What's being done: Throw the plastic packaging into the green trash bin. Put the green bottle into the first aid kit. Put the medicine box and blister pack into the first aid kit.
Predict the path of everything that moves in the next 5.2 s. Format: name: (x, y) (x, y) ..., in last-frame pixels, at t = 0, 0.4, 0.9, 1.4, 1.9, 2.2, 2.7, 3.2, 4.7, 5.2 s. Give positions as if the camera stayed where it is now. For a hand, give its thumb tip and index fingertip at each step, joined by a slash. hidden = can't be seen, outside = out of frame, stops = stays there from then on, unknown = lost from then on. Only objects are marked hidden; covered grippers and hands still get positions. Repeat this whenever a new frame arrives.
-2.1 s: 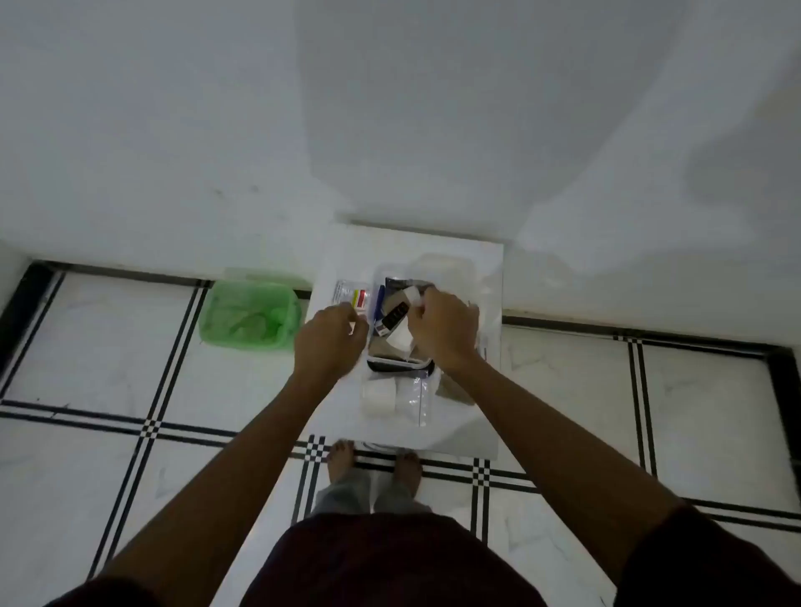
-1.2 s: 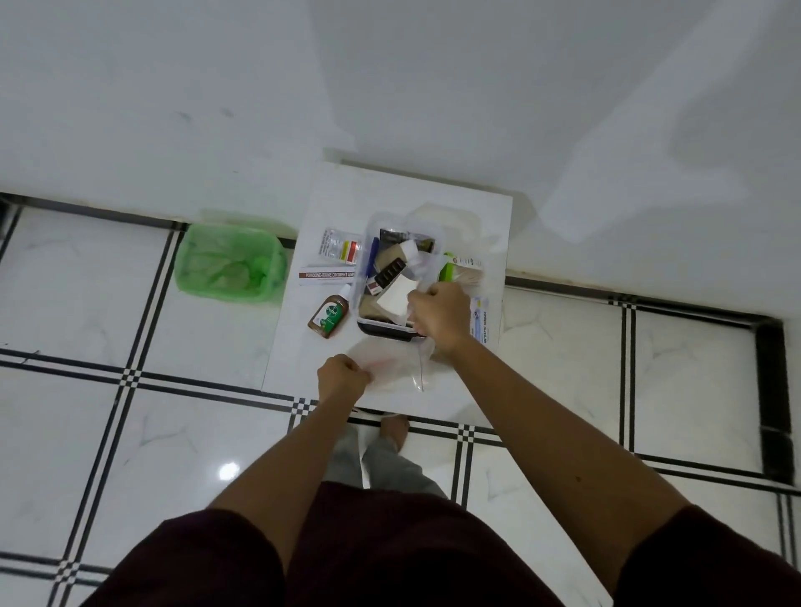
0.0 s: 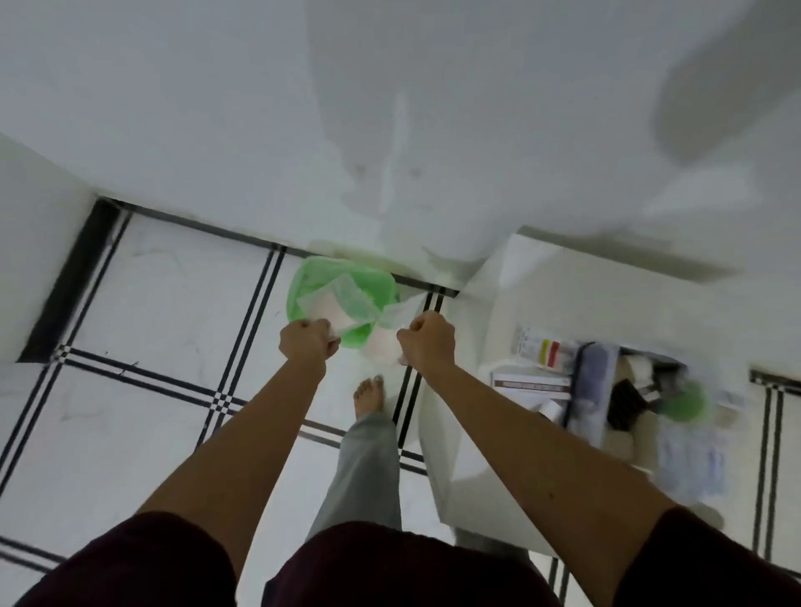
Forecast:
clear plastic packaging with white pad: (335, 307) (320, 288) hidden hidden hidden hidden hidden hidden hidden hidden
clear plastic packaging with white pad: (389, 332) (346, 298) hidden hidden hidden hidden hidden hidden hidden hidden
brown bottle with green label: (548, 413) (548, 413) (548, 413) (548, 413) (548, 413) (548, 413) (548, 413) (536, 430) (612, 452) (612, 452)
cotton swab pack with green top: (701, 404) (701, 404) (701, 404) (701, 404) (701, 404) (701, 404) (701, 404) (684, 400) (616, 409) (627, 412)
left hand: (327, 325)/(324, 326) (314, 300)/(313, 301) (326, 309)/(326, 305) (438, 351)/(435, 330) (645, 529)/(635, 498) (607, 504)/(595, 468) (573, 454)/(548, 426) (555, 457)/(530, 432) (587, 441)/(579, 424) (578, 410)/(569, 383)
right hand: (407, 338)/(411, 333) (361, 305)/(361, 302) (364, 312)/(364, 309) (475, 364)/(469, 348) (714, 554)/(698, 528) (737, 542)/(718, 527) (776, 476)/(762, 434) (720, 445)/(701, 405) (646, 434)/(644, 393) (675, 438)/(679, 402)

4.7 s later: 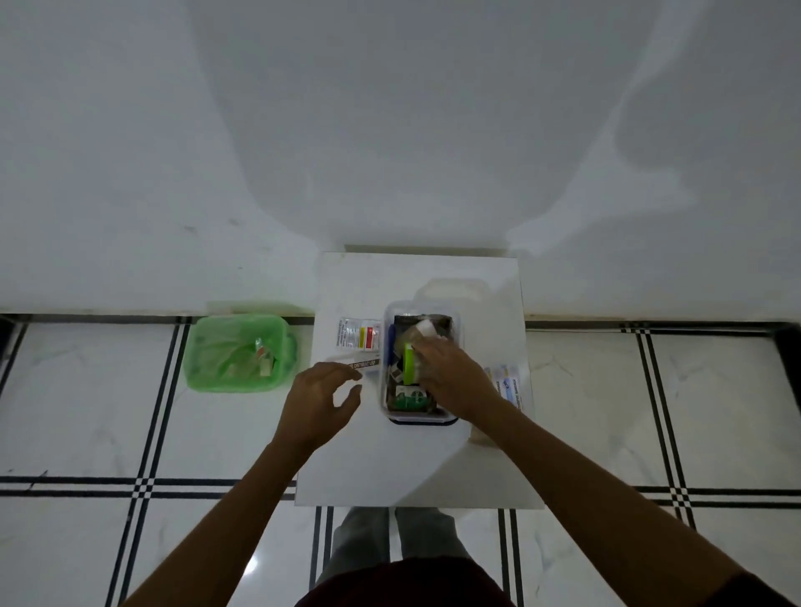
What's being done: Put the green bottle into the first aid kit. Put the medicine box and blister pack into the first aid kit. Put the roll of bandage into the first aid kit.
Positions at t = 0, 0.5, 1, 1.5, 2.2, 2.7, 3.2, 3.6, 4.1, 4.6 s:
long white and maroon medicine box: (359, 364) (357, 362) (358, 365) (336, 360) (398, 324) (397, 351) stops
white blister pack with blue print: (504, 387) (504, 387) (484, 387) (476, 390) (433, 315) (417, 334) (416, 334) (426, 330) stops
left hand: (360, 387)/(359, 377) (361, 368)/(358, 350) (354, 380)/(352, 359) (340, 374)/(332, 352) (423, 326)/(392, 311) (399, 350)/(394, 314) (396, 343)/(391, 309) (349, 333)/(357, 310) (354, 353)/(360, 324) (358, 356)/(343, 329)
right hand: (419, 373)/(416, 342) (430, 367)/(429, 340) (470, 396)/(510, 375) (470, 392)/(490, 383) (441, 303)/(441, 310) (440, 342)/(438, 338) (431, 331)/(440, 341) (465, 337)/(458, 331) (475, 411)/(475, 387) (483, 456)/(484, 394)

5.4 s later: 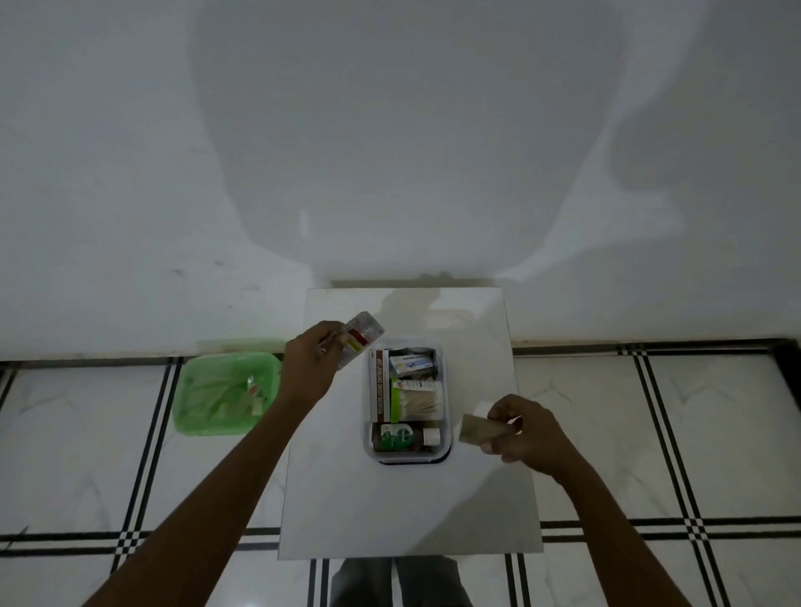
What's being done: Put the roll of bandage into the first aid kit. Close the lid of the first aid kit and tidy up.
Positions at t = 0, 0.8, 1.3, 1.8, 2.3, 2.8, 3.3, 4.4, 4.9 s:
silver blister pack with red and yellow stripes: (355, 338) (423, 360) (417, 362) (418, 361) (411, 366) (411, 366) (411, 366) hidden hidden
tan bandage roll: (483, 432) (409, 431) (404, 432) (407, 432) (407, 438) (407, 438) (407, 438) hidden hidden
black lid with first aid label: (412, 462) (412, 462) (412, 462) (412, 462) (412, 462) (421, 464) (472, 414) (390, 382) (390, 388)
clear plastic first aid box: (407, 400) (407, 400) (407, 400) (407, 400) (407, 400) (407, 396) (385, 389) (393, 393) (393, 400)
left hand: (339, 335)/(344, 329) (405, 355)/(415, 336) (387, 369)/(397, 351) (395, 376)/(388, 362) (356, 380)/(349, 363) (366, 408)/(370, 390) (343, 403)/(350, 392) (360, 391)/(355, 373) (360, 403)/(347, 383)
right hand: (485, 452)/(493, 427) (409, 446)/(412, 416) (412, 436)/(414, 428) (414, 432)/(414, 426) (457, 399)/(458, 393) (453, 424)/(454, 433) (476, 391)/(475, 376) (419, 377)/(438, 362) (427, 391)/(440, 377)

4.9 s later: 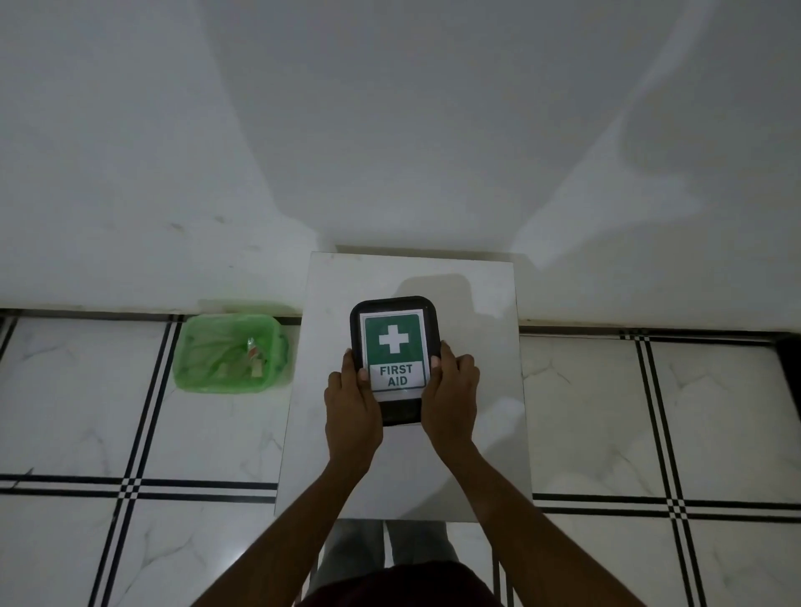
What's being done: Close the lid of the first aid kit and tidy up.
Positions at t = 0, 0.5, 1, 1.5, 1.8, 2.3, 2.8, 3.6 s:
black lid with first aid label: (396, 358) (397, 357) (396, 356) (398, 357) (396, 350) (392, 343) (396, 334) (389, 343)
left hand: (362, 371)/(349, 351) (369, 369)/(365, 367) (370, 371)/(370, 362) (378, 347)/(352, 311) (379, 342)/(353, 308) (382, 335)/(362, 295) (389, 330)/(366, 295) (380, 350)/(364, 311)
right hand: (430, 364)/(445, 350) (430, 360)/(435, 356) (421, 360)/(429, 355) (397, 358)/(431, 313) (401, 351)/(433, 306) (423, 299)/(421, 319) (425, 290)/(417, 307) (403, 347)/(427, 315)

